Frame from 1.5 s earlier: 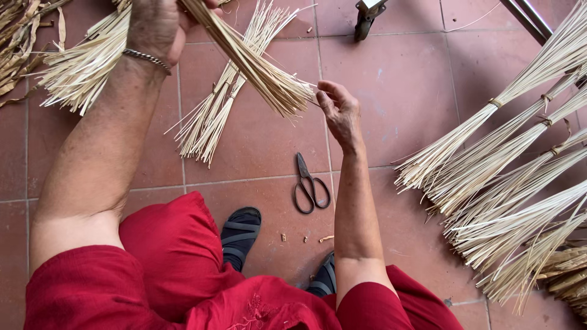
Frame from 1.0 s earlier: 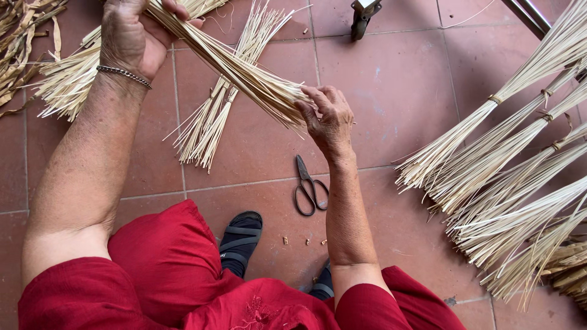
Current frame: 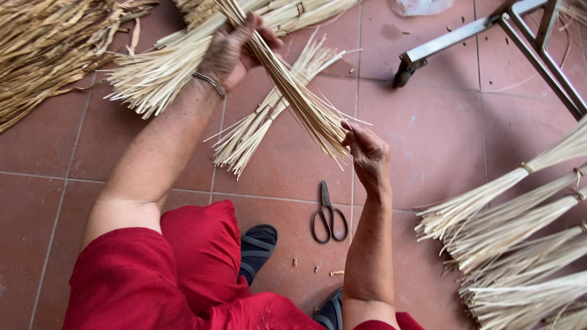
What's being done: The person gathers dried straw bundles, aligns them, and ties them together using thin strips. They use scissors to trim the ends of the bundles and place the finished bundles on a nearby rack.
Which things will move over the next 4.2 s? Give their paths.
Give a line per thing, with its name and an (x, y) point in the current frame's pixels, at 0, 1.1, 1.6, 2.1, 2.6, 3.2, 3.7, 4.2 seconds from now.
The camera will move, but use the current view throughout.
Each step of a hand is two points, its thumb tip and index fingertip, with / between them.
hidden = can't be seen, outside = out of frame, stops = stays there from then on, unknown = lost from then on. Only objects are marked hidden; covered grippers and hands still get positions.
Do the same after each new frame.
long tied pale straw bundle: (261, 50) (278, 50) (339, 55) (332, 158) (373, 138) (334, 179) (324, 184) (314, 191)
left hand: (251, 17)/(260, 27) (281, 31)/(293, 40) (317, 90)/(309, 84) (321, 166)/(315, 147) (391, 102)/(388, 120) (373, 117)/(387, 130) (355, 106)/(362, 119) (359, 114)/(353, 104)
right hand: (346, 134)/(343, 121) (316, 135)/(316, 124) (329, 130)/(340, 108) (401, 136)/(396, 121) (398, 139)/(388, 116) (402, 133)/(384, 107) (385, 136)/(374, 111) (360, 130)/(362, 109)

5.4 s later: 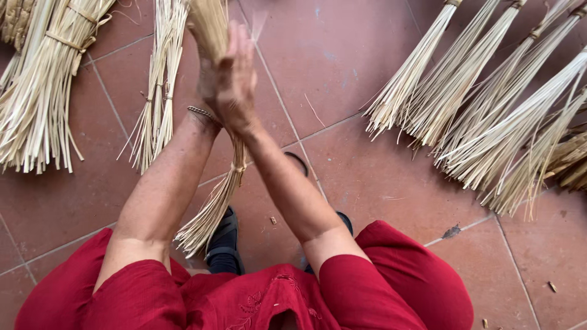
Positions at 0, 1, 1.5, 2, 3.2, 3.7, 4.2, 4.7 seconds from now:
long tied pale straw bundle: (238, 151) (245, 127) (251, 124) (250, 97) (244, 83) (236, 57) (260, 47) (293, 62)
left hand: (199, 48)/(235, 30) (197, 37)/(246, 30) (257, 114)/(252, 104) (253, 67)/(253, 63) (221, 39)/(258, 60) (229, 32)/(262, 57) (241, 30)/(269, 32) (273, 40)/(286, 35)
right hand: (236, 59)/(249, 25) (305, 49)/(270, 33) (303, 42)/(284, 42) (263, 67)/(260, 62) (276, 56)/(260, 48) (273, 62)/(237, 53) (284, 57)/(265, 39) (304, 47)/(280, 27)

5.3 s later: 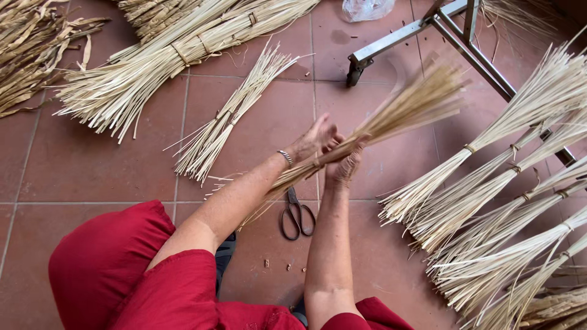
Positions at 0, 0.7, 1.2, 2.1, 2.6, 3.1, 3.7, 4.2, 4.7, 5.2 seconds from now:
long tied pale straw bundle: (339, 151) (378, 80) (287, 73) (274, 74) (273, 79) (265, 78) (294, 63) (342, 74) (344, 94) (440, 129)
left hand: (335, 132)/(327, 114) (329, 149)/(320, 149) (309, 120)/(321, 120) (293, 119)/(312, 116) (294, 120)/(314, 119) (294, 116)/(308, 119) (315, 112)/(327, 123) (322, 119)/(321, 115) (323, 118)/(329, 111) (307, 131)/(307, 123)
right hand: (369, 144)/(341, 131) (392, 125)/(393, 121) (312, 120)/(308, 112) (307, 123)/(317, 114) (306, 126)/(316, 114) (305, 134)/(312, 121) (319, 135)/(333, 125) (328, 146)/(320, 143) (319, 150)/(317, 145) (399, 154)/(398, 154)

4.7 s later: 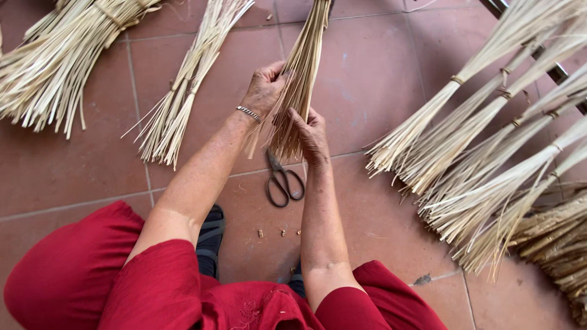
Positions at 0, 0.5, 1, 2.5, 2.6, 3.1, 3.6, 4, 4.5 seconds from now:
long tied pale straw bundle: (312, 37) (425, 62) (427, 72) (446, 60) stops
short thin tied straw bunch: (191, 75) (191, 75) (191, 75) (183, 49) (207, 48) (379, 26) (420, 29) (402, 45) (402, 45)
left hand: (292, 71)/(298, 61) (277, 89)/(277, 79) (264, 100)/(266, 95) (185, 107)/(172, 102) (205, 102)/(192, 95) (345, 78)/(343, 65) (386, 69)/(389, 47) (375, 104)/(374, 80) (361, 106)/(363, 97)
right hand: (294, 109)/(291, 104) (382, 98)/(381, 98) (385, 97)/(391, 99) (316, 110)/(320, 105) (316, 135)/(319, 126) (337, 185)/(335, 165) (329, 186)/(332, 168) (328, 187)/(332, 166) (346, 162)/(351, 159)

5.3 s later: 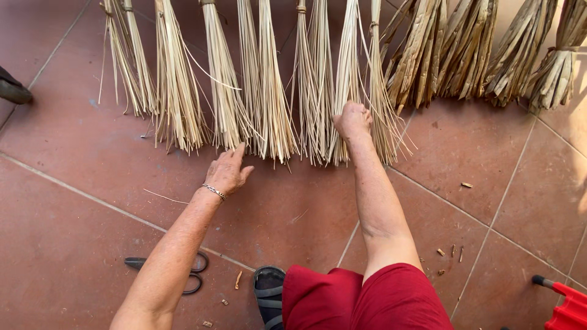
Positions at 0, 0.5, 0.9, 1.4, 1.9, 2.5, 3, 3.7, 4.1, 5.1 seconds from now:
black metal scissors: (179, 270) (179, 270) (179, 270) (179, 270) (179, 270) (179, 249) (139, 243) outside outside outside
left hand: (251, 168)/(243, 140) (230, 170)/(222, 141) (234, 171)/(228, 143) (191, 220)/(184, 205) (142, 269)/(136, 260) (136, 236)/(128, 226) outside outside outside outside
right hand: (331, 118)/(348, 117) (367, 98)/(385, 99) (355, 106)/(366, 99) (255, 128)/(252, 116) (213, 219)/(204, 200) (204, 241)/(192, 230) (146, 241)/(142, 217) outside/(27, 323) outside outside

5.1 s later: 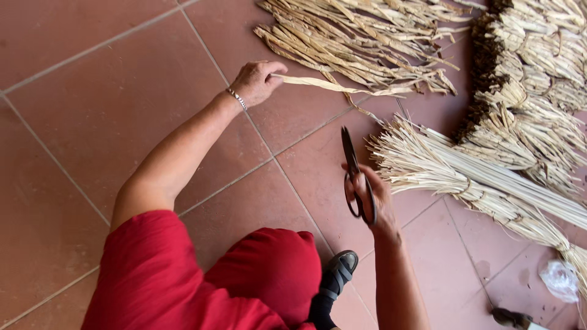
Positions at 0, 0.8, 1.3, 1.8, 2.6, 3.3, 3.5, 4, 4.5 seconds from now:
black metal scissors: (355, 176) (425, 107) (393, 118) (391, 104) (416, 89) (447, 93) (431, 90) (331, 110) (286, 117)
long tan dried leaf strip: (326, 84) (379, 38) (350, 73) (348, 68) (195, 8) (228, 41) (247, 6) (238, 72) (406, 71)
left hand: (287, 76)/(288, 67) (403, 48)/(410, 41) (381, 80)/(384, 76) (364, 82)/(365, 76) (267, 16)/(270, 27) outside outside (244, 2)/outside (395, 74)/(401, 65)
right hand: (355, 174)/(345, 167) (407, 118)/(430, 65) (365, 140)/(412, 82) (379, 109)/(377, 90) (394, 96)/(404, 83) (423, 96)/(436, 85) (420, 87)/(417, 83) (312, 112)/(319, 107) (277, 121)/(277, 111)

